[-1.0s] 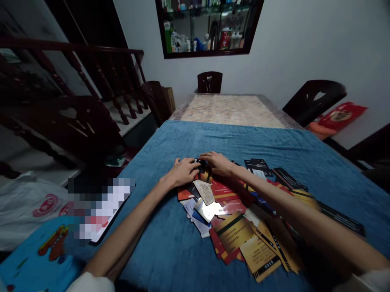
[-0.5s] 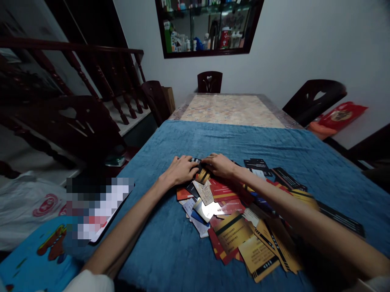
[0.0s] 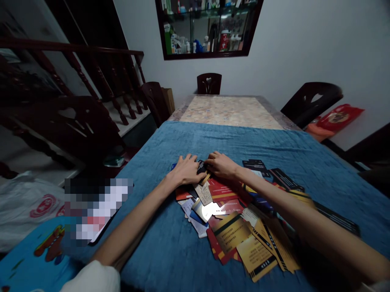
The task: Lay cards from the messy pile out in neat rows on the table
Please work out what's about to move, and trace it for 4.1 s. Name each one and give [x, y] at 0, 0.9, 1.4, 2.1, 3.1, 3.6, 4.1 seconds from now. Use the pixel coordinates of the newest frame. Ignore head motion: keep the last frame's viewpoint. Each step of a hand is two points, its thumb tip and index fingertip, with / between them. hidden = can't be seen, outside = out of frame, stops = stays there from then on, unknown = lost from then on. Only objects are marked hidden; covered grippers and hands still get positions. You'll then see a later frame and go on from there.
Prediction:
black card with white text: [202, 167] [207, 167] [205, 161] [207, 152] [208, 135] [209, 128] [211, 129]
left hand: [206, 174]/[199, 170] [203, 171]/[199, 177] [198, 159]/[200, 165] [197, 152]/[204, 150] [202, 142]/[207, 132] [203, 134]/[206, 129] [204, 133]/[207, 130]
right hand: [208, 167]/[205, 166] [210, 168]/[203, 167] [212, 160]/[204, 158] [213, 157]/[207, 146] [210, 142]/[210, 131] [210, 135]/[211, 126] [213, 133]/[213, 127]

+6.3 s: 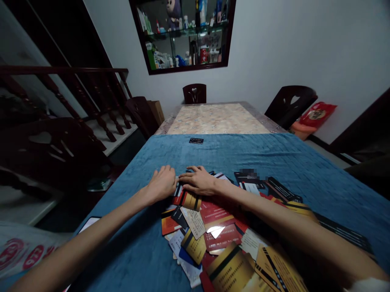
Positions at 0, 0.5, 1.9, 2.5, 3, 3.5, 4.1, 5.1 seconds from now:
pale blue card: [181, 186] [184, 185] [191, 178] [192, 175] [191, 171] [192, 161] [195, 147] [196, 146]
left hand: [176, 179]/[175, 177] [186, 193]/[182, 194] [180, 179]/[188, 182] [181, 177]/[191, 169] [183, 174]/[188, 165] [186, 168]/[189, 156] [190, 152]/[193, 147] [191, 151]/[193, 146]
right hand: [182, 188]/[177, 183] [192, 191]/[188, 185] [200, 178]/[191, 171] [200, 177]/[192, 167] [199, 176]/[195, 163] [199, 168]/[197, 158] [201, 152]/[201, 147] [200, 150]/[202, 148]

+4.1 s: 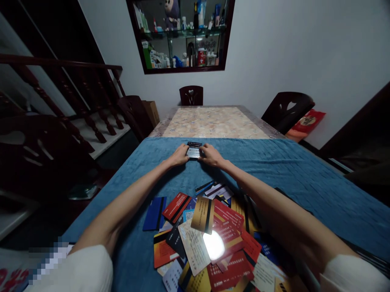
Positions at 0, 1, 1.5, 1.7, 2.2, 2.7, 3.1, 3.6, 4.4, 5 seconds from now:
right hand: [199, 158]/[199, 153] [198, 156]/[200, 153] [198, 152]/[198, 150] [200, 151]/[198, 149] [201, 149]/[197, 147] [200, 150]/[198, 147] [201, 150]/[198, 145] [194, 171]/[188, 163] [189, 209]/[174, 204] [186, 204]/[179, 202]

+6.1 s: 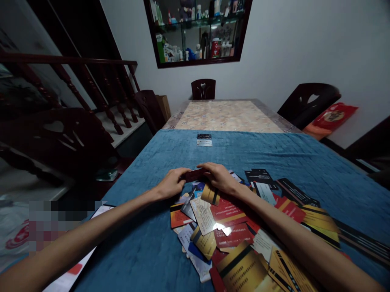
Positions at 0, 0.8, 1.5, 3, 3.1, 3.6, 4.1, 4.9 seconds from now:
red card with black stripe: [194, 174] [198, 170] [201, 157] [203, 150] stops
dark blue card with black stripe: [171, 188] [171, 188] [171, 188] [171, 188] [171, 188] [171, 188] [171, 188] [182, 176]
left hand: [184, 181]/[194, 174] [191, 171]/[197, 170] [194, 161]/[198, 150] [198, 154]/[199, 150] [198, 154]/[199, 150] [198, 154]/[198, 150] [195, 156]/[195, 149] [184, 181]/[178, 178]
right hand: [205, 174]/[195, 168] [207, 174]/[198, 164] [210, 164]/[206, 152] [208, 155]/[209, 149] [208, 155]/[209, 149] [208, 154]/[209, 149] [207, 152]/[207, 145] [185, 176]/[177, 172]

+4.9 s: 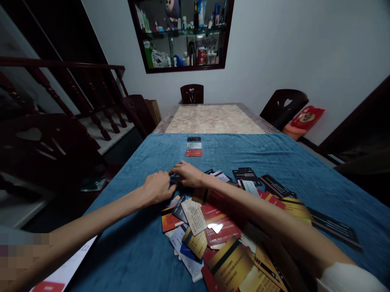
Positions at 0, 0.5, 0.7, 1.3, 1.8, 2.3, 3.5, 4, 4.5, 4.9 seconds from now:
dark blue card with black stripe: [172, 179] [172, 182] [179, 179] [192, 175] [193, 172] [195, 170] [193, 161] stops
left hand: [175, 185]/[169, 182] [170, 190]/[168, 183] [177, 187]/[175, 180] [191, 180]/[190, 177] [181, 177]/[188, 172] [185, 173]/[191, 168] [186, 167]/[188, 156] [188, 165]/[190, 156] [189, 167]/[190, 159] [189, 167]/[190, 161]
right hand: [176, 179]/[168, 177] [178, 185]/[170, 181] [185, 183]/[175, 178] [200, 176]/[191, 174] [204, 172]/[199, 172] [206, 171]/[197, 162] [202, 167]/[197, 156] [198, 164]/[197, 156] [200, 166]/[199, 158] [199, 166]/[200, 159]

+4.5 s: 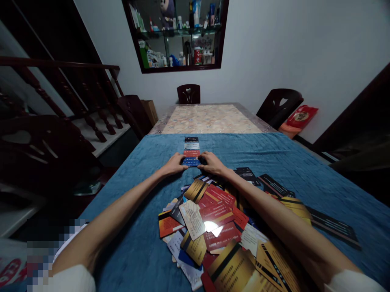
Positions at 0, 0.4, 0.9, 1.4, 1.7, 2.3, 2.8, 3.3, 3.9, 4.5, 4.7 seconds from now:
gold card with black stripe: [196, 191] [196, 191] [196, 191] [196, 191] [196, 191] [196, 191] [198, 192] [199, 190] [194, 178] [190, 177] [190, 177]
left hand: [187, 168]/[188, 160] [187, 168]/[187, 162] [187, 168]/[188, 161] [186, 168]/[185, 159] [185, 168]/[184, 161] [196, 178]/[192, 174] [203, 199]/[192, 193] [195, 193]/[191, 194] [185, 178]/[183, 185] [181, 178]/[186, 178] [181, 179]/[186, 178]
right hand: [197, 166]/[197, 159] [197, 167]/[197, 160] [197, 167]/[198, 161] [197, 167]/[198, 161] [200, 165]/[198, 159] [204, 184]/[195, 178] [206, 191]/[195, 185] [202, 190]/[195, 185] [199, 177]/[196, 178] [201, 178]/[192, 166] [202, 178]/[192, 167]

